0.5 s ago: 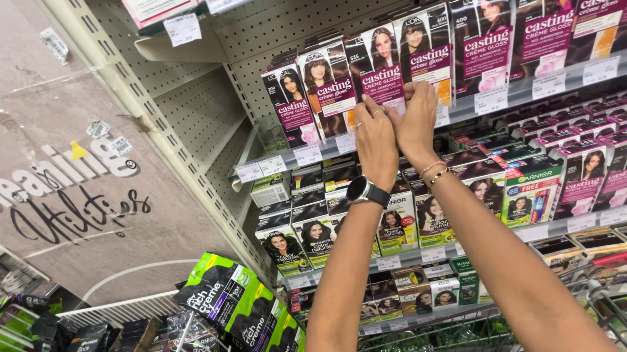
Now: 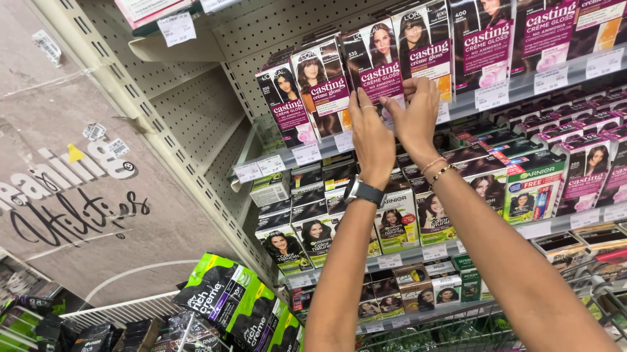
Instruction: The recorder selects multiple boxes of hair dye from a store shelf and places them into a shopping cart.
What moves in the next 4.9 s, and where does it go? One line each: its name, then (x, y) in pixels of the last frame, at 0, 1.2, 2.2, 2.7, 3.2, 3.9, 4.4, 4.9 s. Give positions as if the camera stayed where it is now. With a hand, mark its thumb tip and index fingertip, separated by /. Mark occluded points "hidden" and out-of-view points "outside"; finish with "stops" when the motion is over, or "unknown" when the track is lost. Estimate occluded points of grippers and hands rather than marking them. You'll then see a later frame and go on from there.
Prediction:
left hand: (381, 116)/(358, 87) (387, 99)/(349, 85) (392, 97)/(348, 91) (397, 97)/(353, 88) (405, 107)/(353, 88) (401, 95)/(361, 85) (328, 113)/(254, 104) (338, 118)/(267, 104)
right hand: (382, 98)/(406, 86) (390, 98)/(408, 85) (388, 100)/(403, 77) (388, 104)/(402, 82) (391, 104)/(407, 73) (392, 92)/(399, 78) (372, 110)/(378, 73) (351, 104)/(374, 72)

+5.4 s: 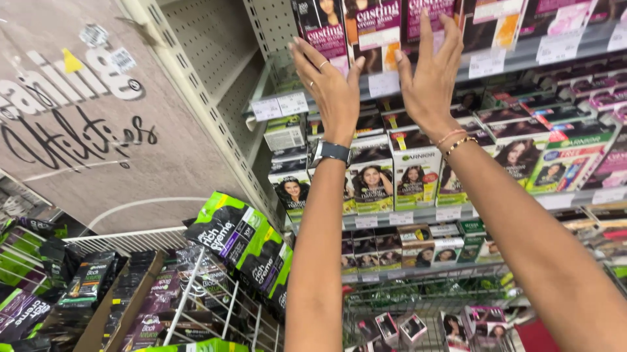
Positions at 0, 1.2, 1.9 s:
crumpled black cloth: hidden outside (537, 332)
left hand: (364, 60)/(294, 42) (504, 341)/(489, 315) (500, 321)/(491, 284)
right hand: (397, 56)/(426, 18) outside/(510, 351) (561, 336)/(573, 322)

